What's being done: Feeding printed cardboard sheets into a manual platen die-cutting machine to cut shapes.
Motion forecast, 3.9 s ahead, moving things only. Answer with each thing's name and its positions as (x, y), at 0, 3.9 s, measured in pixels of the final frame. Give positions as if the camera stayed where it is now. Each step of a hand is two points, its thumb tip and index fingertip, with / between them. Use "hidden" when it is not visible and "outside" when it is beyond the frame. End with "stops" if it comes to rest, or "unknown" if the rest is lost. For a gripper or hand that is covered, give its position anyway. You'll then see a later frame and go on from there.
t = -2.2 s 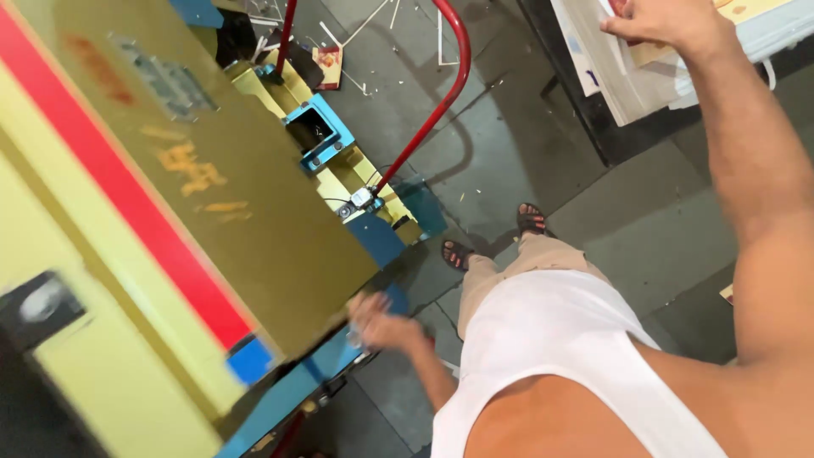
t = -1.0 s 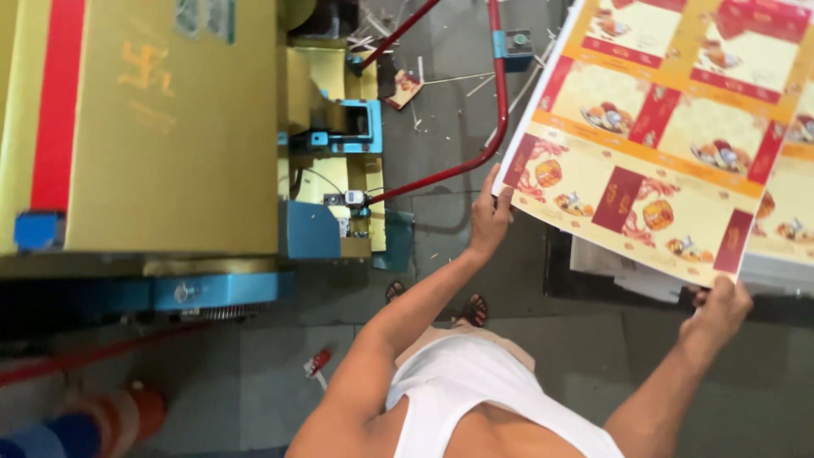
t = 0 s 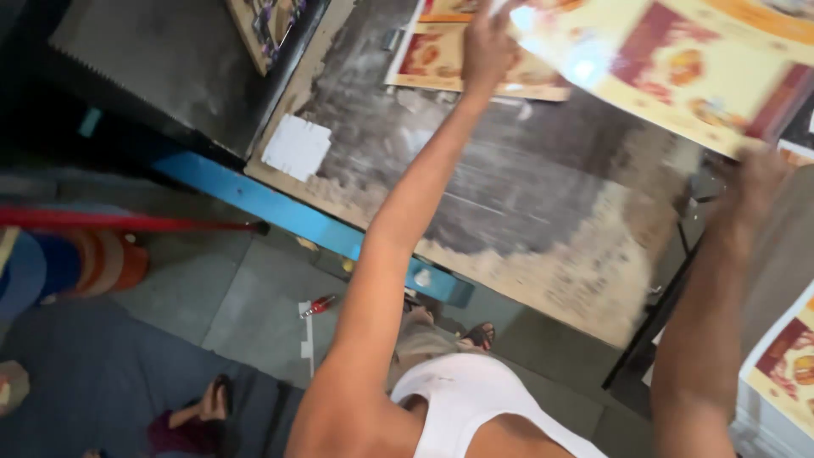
printed cardboard sheet: (680, 64) (394, 126)
printed cardboard sheet: (789, 363) (597, 126)
left hand: (512, 26)/(522, 4) (443, 106)/(436, 102)
right hand: (749, 145)/(742, 139) (624, 210)/(621, 202)

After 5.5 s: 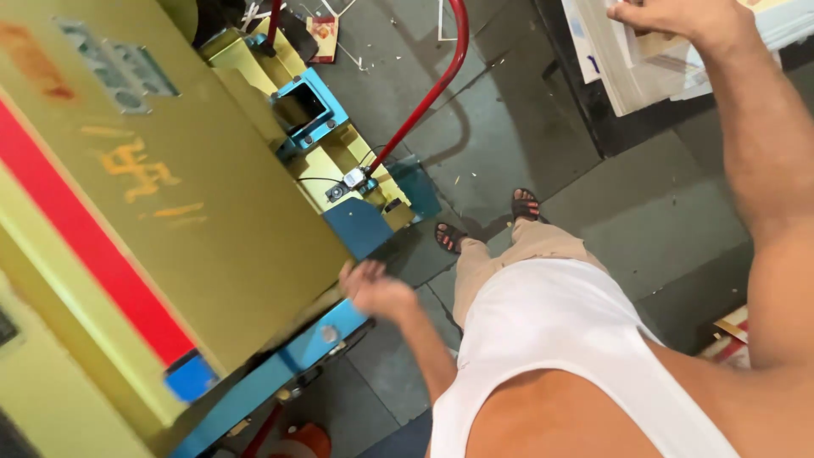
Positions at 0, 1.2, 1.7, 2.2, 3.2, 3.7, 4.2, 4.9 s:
printed cardboard sheet: hidden (658, 20) outside outside (132, 117) stops
printed cardboard sheet: hidden hidden (642, 29) (642, 29) (642, 29) (672, 51) (748, 81) (606, 11)
left hand: (358, 270)/(355, 269) (511, 108)/(487, 86) outside unknown

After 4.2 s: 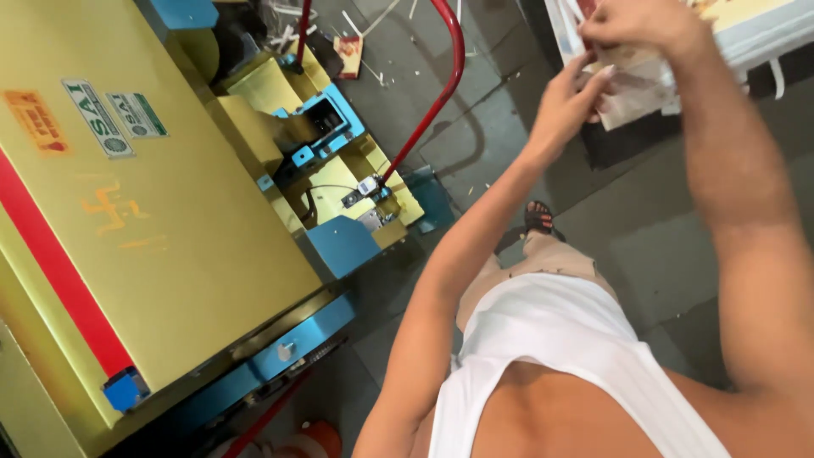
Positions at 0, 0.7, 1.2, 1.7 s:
printed cardboard sheet: (738, 13) outside outside (175, 22)
left hand: (603, 74)/(600, 53) (472, 113)/(441, 92) outside (160, 64)/(156, 58)
right hand: (585, 36)/(590, 44) (728, 60)/(721, 70) (659, 39)/(650, 33) unknown

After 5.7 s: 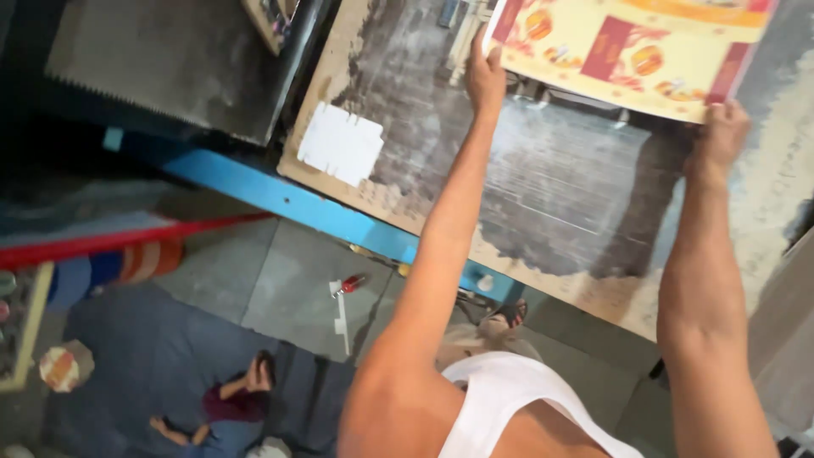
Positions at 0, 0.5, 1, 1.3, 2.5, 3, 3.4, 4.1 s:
printed cardboard sheet: (630, 51) (603, 58) outside outside outside outside outside hidden
printed cardboard sheet: hidden hidden outside outside (807, 409) hidden hidden (545, 98)
left hand: (498, 45)/(486, 23) (473, 75)/(480, 63) (261, 132)/(250, 123) (313, 259)/(322, 252) (682, 327)/(716, 328) unknown
right hand: (717, 107)/(716, 103) (741, 159)/(730, 150) unknown

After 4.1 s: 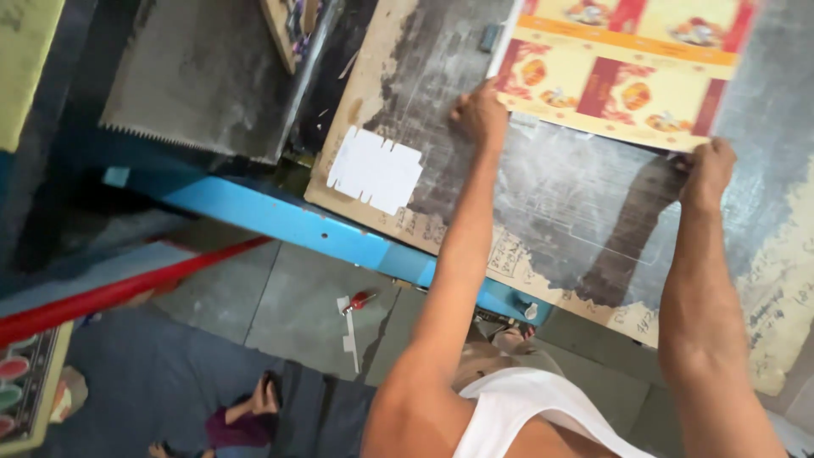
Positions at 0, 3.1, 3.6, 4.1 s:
printed cardboard sheet: (617, 70) outside hidden hidden
right hand: (706, 143)/(696, 139) (512, 329)/(507, 335) (506, 359)/(500, 363) (612, 424)/(602, 420)

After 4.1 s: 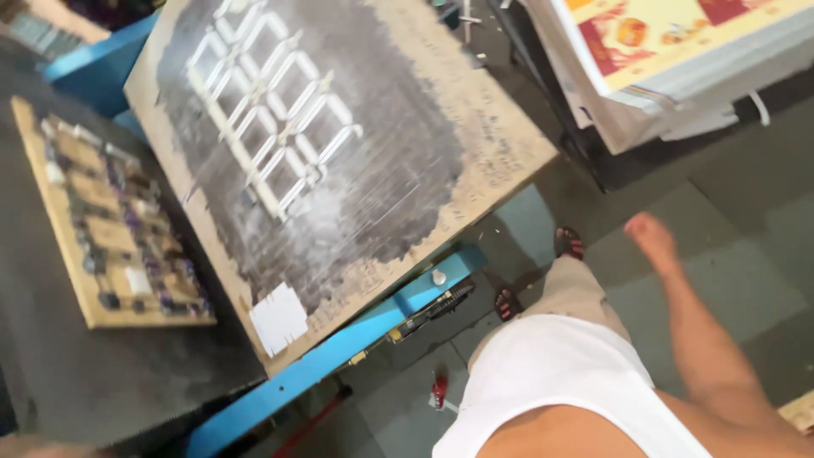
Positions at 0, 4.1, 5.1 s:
right hand: (632, 222)/(628, 228) outside (527, 89)/(524, 69)

